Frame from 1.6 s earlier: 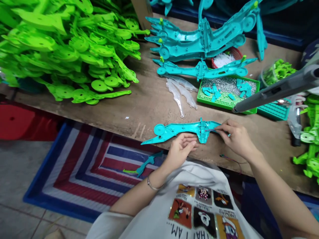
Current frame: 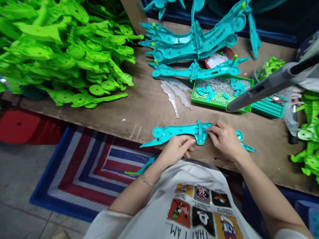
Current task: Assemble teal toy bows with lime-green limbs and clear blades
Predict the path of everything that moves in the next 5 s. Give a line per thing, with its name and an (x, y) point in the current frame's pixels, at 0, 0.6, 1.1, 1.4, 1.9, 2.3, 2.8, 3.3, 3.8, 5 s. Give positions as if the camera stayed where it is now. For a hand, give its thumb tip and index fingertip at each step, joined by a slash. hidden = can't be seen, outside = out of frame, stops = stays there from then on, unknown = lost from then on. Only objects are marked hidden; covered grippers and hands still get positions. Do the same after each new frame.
teal bow body: (200, 131) (198, 132) (199, 133) (200, 132) (200, 134) (201, 134) (201, 134) (202, 134) (228, 135) (228, 135)
thin red and black wire: (204, 132) (197, 131) (196, 130) (198, 128) (199, 130) (200, 130) (200, 130) (179, 128) (152, 121) (152, 122)
left hand: (196, 137)/(196, 140) (190, 132)/(191, 133) (185, 131)/(185, 132) (185, 134)/(185, 135) (185, 140)/(186, 140) (186, 139)/(186, 139) (187, 139)/(187, 140) (158, 134)/(159, 132) (143, 125)/(140, 126) (139, 123)/(138, 125)
right hand: (210, 131)/(207, 131) (207, 132)/(202, 130) (208, 133)/(204, 130) (212, 130)/(211, 124) (206, 134)/(206, 128) (207, 134)/(205, 126) (206, 135)/(206, 128) (208, 133)/(207, 127) (219, 150)/(219, 148) (216, 142)/(213, 142)

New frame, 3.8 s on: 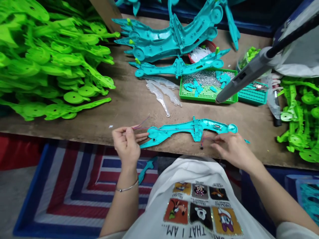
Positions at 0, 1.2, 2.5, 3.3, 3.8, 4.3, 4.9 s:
lime-green bow limb: (81, 107) (81, 107) (78, 109) (136, 119) (138, 95) (141, 93) (141, 93)
thin red and black wire: (142, 123) (142, 124) (195, 114) (193, 121) stops
left hand: (132, 128)/(129, 130) (127, 127)/(127, 129) (80, 113)/(84, 105) (138, 110)/(136, 114) (141, 90)/(141, 92) (6, 19)/outside (134, 122)/(129, 107)
right hand: (213, 142)/(213, 140) (209, 135)/(207, 135) (191, 117)/(193, 115) (192, 122)/(192, 121) (191, 122)/(191, 122) stops

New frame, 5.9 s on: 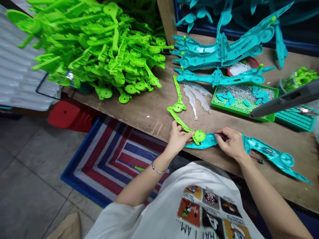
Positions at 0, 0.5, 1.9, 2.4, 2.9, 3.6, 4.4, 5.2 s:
lime-green bow limb: (182, 123) (180, 127) (185, 135) stops
thin red and black wire: (218, 133) (217, 137) (196, 130) (196, 135) (192, 137) (192, 138) (191, 137) hidden
left hand: (195, 133)/(182, 122) (198, 150)/(200, 139) (187, 137)/(187, 138) (187, 142)/(187, 135) (185, 142)/(187, 135) (191, 141)/(185, 131) stops
right hand: (217, 134)/(215, 135) (216, 138)/(215, 138) (193, 137)/(193, 134) (192, 136)/(195, 139) (191, 137)/(193, 140) (192, 138)/(193, 141) (196, 140)/(191, 139) (181, 135)/(173, 132)

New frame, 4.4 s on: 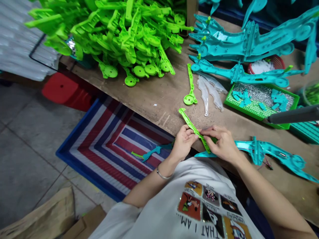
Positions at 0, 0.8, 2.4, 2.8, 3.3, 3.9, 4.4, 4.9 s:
left hand: (201, 135)/(194, 128) (199, 136)/(193, 126) (196, 130)/(190, 120) stops
right hand: (205, 137)/(200, 135) (192, 130)/(183, 126) (188, 122)/(182, 123) (191, 121)/(185, 117) (190, 121)/(185, 118) (191, 122)/(185, 119) stops

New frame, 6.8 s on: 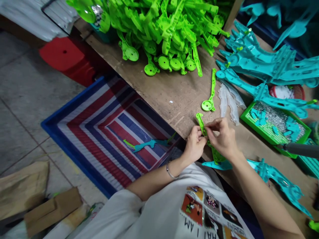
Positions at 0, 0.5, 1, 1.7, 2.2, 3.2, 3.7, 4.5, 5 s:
thin red and black wire: hidden hidden hidden (212, 141) (215, 147) (217, 146) (218, 147) (224, 154) (231, 155)
left hand: (207, 137)/(205, 130) (206, 138)/(205, 130) (208, 136)/(204, 131) (211, 136)/(204, 131) (210, 136)/(203, 128) (203, 150)/(214, 150) (203, 152)/(212, 152) (208, 157)/(222, 152) (216, 167)/(228, 159)
right hand: (207, 129)/(210, 125) (206, 131)/(207, 127) (204, 136)/(201, 133) (221, 151)/(217, 145) (217, 155)/(213, 151) (222, 149)/(221, 152) (221, 154)/(218, 152) (230, 157)/(226, 157) (235, 155)/(232, 156)

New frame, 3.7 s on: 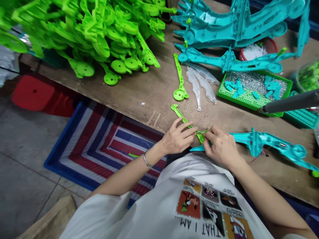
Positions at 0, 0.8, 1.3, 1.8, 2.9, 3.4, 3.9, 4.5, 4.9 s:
teal bow body: (255, 141) (255, 141) (255, 141) (250, 138) (254, 137) (258, 137) (259, 136) (243, 133) (243, 133)
lime-green bow limb: (188, 124) (190, 124) (190, 124) (187, 116) (187, 115) (187, 114) (186, 114) (187, 116) (189, 123)
clear plastic blade: (195, 88) (195, 88) (195, 88) (195, 88) (195, 88) (195, 88) (195, 88) (195, 88) (167, 107)
thin red and black wire: (202, 132) (209, 138) (217, 135) (211, 129) (215, 127) (223, 129) (223, 128) hidden hidden
left hand: (190, 142)/(198, 139) (194, 145)/(205, 136) (206, 152)/(214, 140) (208, 144)/(211, 129) (207, 142)/(216, 130) (209, 142)/(216, 130) (209, 142)/(216, 129) (185, 127)/(189, 118) (184, 114)/(183, 106)
right hand: (206, 138)/(204, 137) (216, 138)/(213, 139) (220, 135)/(219, 136) (215, 129)/(213, 131) (223, 131)/(217, 132) (238, 131)/(233, 132) (238, 133)/(231, 132) (198, 112)/(192, 112) (176, 111)/(171, 89)

